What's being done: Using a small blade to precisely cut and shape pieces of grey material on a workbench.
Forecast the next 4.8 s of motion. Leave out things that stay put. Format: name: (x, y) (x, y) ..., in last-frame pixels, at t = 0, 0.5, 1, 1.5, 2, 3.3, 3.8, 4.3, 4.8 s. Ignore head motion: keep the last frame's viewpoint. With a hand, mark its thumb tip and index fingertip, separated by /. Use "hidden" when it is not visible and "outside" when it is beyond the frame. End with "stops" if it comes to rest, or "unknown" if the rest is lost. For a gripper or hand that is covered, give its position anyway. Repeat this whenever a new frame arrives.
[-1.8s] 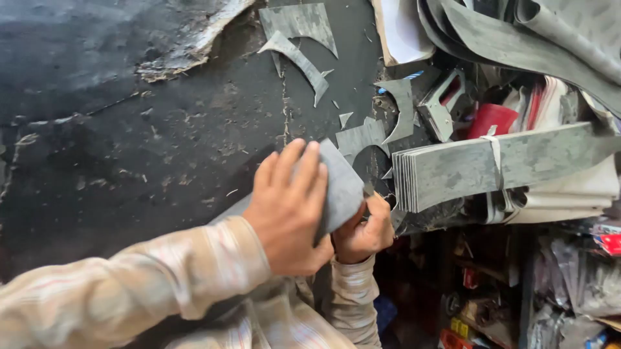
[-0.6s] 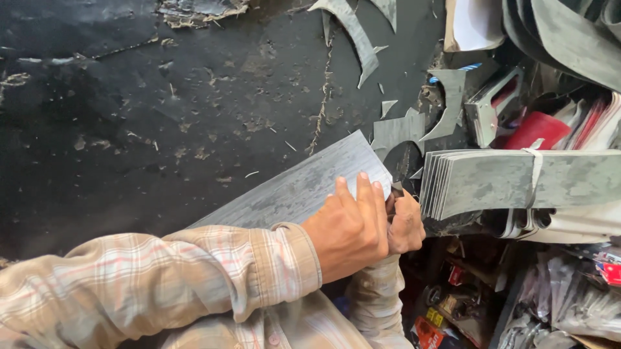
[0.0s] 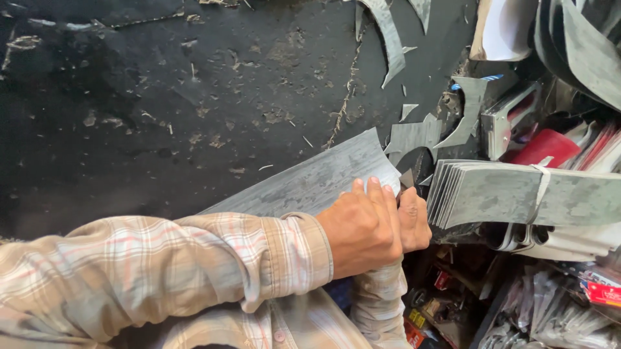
grey strip with rounded end: (296, 192) (300, 192) (289, 192) (297, 190) (302, 187) (307, 181) (304, 181) (309, 188) (302, 186)
small blade with yellow grip: (407, 181) (415, 185) (406, 174) (409, 178) (412, 172) (400, 146) (392, 137) (394, 143) (394, 142)
left hand: (376, 229)/(385, 187) (383, 230)/(390, 191) (378, 200)/(379, 163) (395, 197)/(386, 181) (387, 209)/(390, 170) (387, 212)/(391, 169) (388, 212)/(396, 169) (395, 216)/(401, 182) (406, 218)/(410, 196)
right hand: (356, 188)/(369, 184) (362, 183)/(369, 183) (381, 187)/(405, 180) (370, 178)/(391, 178) (375, 178)/(384, 180) (382, 183)/(379, 173) (387, 172)/(404, 156) (385, 163)/(397, 133) (383, 158)/(395, 141)

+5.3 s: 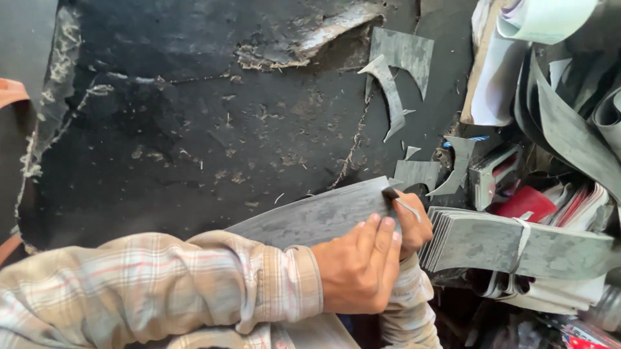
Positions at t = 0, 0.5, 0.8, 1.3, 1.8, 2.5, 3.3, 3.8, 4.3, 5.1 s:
grey strip with rounded end: (306, 221) (304, 222) (291, 221) (289, 228) (312, 238) (289, 224) (333, 283) (354, 291) (368, 339) outside
small blade with yellow grip: (390, 195) (391, 195) (383, 184) (377, 194) (373, 193) (405, 205) (393, 262) (392, 276) (414, 219) outside
left hand: (382, 263)/(389, 230) (380, 271)/(392, 241) (367, 230)/(368, 195) (370, 262)/(378, 226) (398, 299)/(401, 266) (359, 223)/(348, 153) (371, 251)/(340, 250) (355, 275)/(342, 282) (362, 341)/outside (388, 325)/(349, 319)
right hand: (380, 208)/(397, 195) (382, 206)/(390, 192) (370, 197)/(383, 179) (367, 209)/(378, 189) (362, 190)/(364, 176) (403, 212)/(390, 209) (396, 284)/(417, 272) (406, 290)/(419, 286) (408, 247)/(415, 253) outside

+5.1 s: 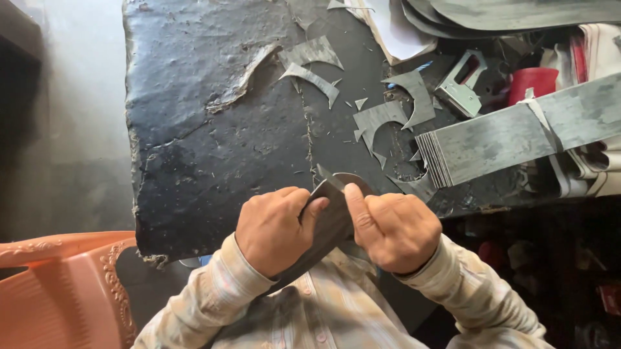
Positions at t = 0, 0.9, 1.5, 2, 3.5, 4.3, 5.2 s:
grey strip with rounded end: (312, 238) (313, 214) (372, 193) (366, 174) (357, 186) (318, 199) (295, 208)
small blade with yellow grip: (334, 181) (423, 162) (396, 187) (382, 175) (357, 157) (344, 138) (353, 118)
left hand: (324, 203)/(301, 216) (309, 196)/(315, 154) (352, 195)/(361, 165) (366, 192)/(370, 174) (360, 168)/(348, 175) (333, 147)/(334, 144) (323, 147)/(329, 160)
right hand: (364, 198)/(354, 180) (422, 174)/(429, 173) (410, 187)/(415, 182) (399, 195)/(401, 177) (373, 170)/(374, 161) (357, 154)/(361, 142) (371, 120)/(365, 114)

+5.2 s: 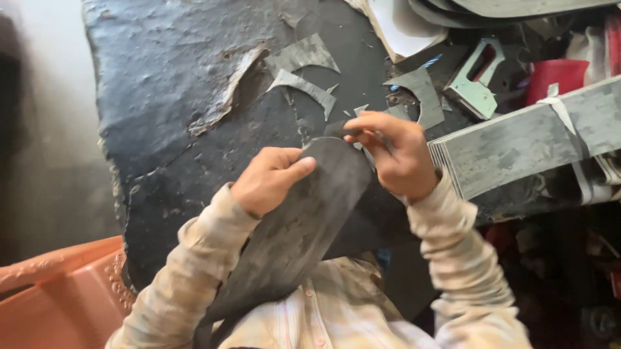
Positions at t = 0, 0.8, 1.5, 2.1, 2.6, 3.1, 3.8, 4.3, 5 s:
grey strip with rounded end: (286, 233) (297, 241) (291, 224) (303, 239) (299, 229) (286, 226) (284, 222) (275, 189) (302, 221)
small blade with yellow grip: (344, 130) (361, 158) (375, 146) (325, 132) (352, 131) (384, 166) (374, 154) (326, 194) (362, 159)
left hand: (313, 161)/(321, 173) (327, 173)/(322, 193) (310, 157)/(297, 176) (329, 167)/(316, 192) (315, 155)/(312, 182) (296, 144)/(292, 174) (286, 133)/(294, 157) (241, 101)/(238, 142) (283, 143)/(303, 157)
right hand: (366, 130)/(359, 124) (358, 157)/(357, 162) (387, 136)/(382, 138) (331, 148)/(323, 145) (364, 118)/(358, 121) (368, 171)/(364, 168) (376, 147)/(374, 148) (338, 179)/(333, 182) (352, 153)/(357, 160)

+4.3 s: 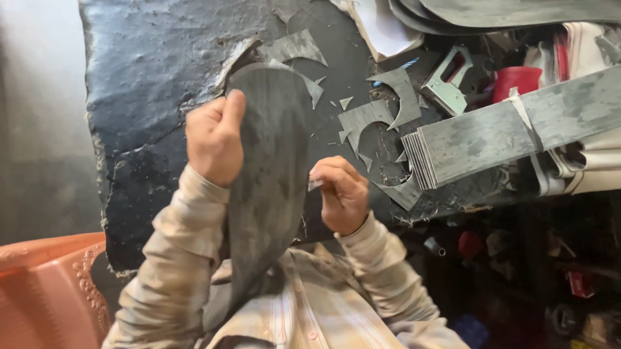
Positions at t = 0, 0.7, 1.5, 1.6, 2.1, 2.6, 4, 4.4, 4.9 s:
grey strip with rounded end: (267, 179) (289, 209) (297, 202) (297, 200) (304, 198) (312, 210) (311, 196) (313, 204) (327, 219)
small blade with yellow grip: (316, 183) (354, 153) (369, 169) (366, 168) (367, 175) (366, 150) (371, 187) (370, 195) (371, 171)
left hand: (238, 93)/(233, 132) (276, 137)/(294, 150) (287, 145)/(284, 176) (286, 144)/(287, 173) (291, 150)/(299, 159) (315, 174)/(307, 193) (298, 166)/(303, 175) (303, 176)/(311, 184) (321, 194)/(323, 208)
right hand: (328, 171)/(323, 171) (341, 146)/(346, 152) (354, 158)/(358, 165) (348, 158)/(352, 165) (346, 164)/(352, 165) (358, 144)/(364, 147) (356, 169)/(367, 169) (351, 179)/(363, 176) (362, 172)/(364, 169)

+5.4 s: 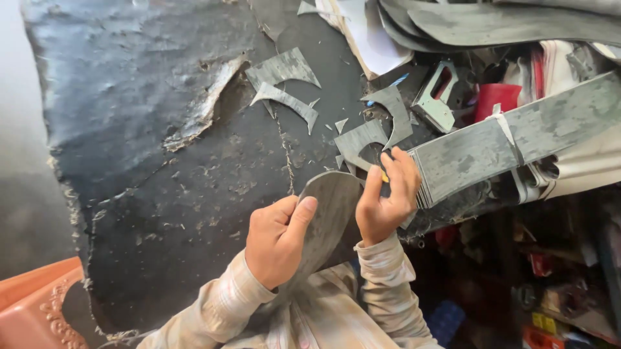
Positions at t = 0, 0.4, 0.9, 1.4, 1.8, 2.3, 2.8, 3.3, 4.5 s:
grey strip with rounded end: (318, 233) (340, 150) (557, 47) stops
small blade with yellow grip: (384, 175) (367, 166) (346, 154) (346, 154) (346, 154) (346, 154) (346, 154) (346, 154) hidden
grey rectangular strip: (514, 138) (514, 138) (514, 138) (514, 138) (526, 112) (597, 96) (446, 118) (216, 152) (171, 242)
left hand: (309, 200)/(296, 226) (326, 220)/(275, 160) (294, 280)/(282, 239) (386, 285)/(397, 258) (300, 257)/(296, 238) (299, 263)/(294, 243) (252, 298)/(172, 250) (183, 276)/(128, 225) outside/(9, 281)
right hand: (375, 168)/(381, 158) (370, 157)/(362, 141) outside (563, 115)/(573, 135) (606, 88)/(603, 107) outside unknown

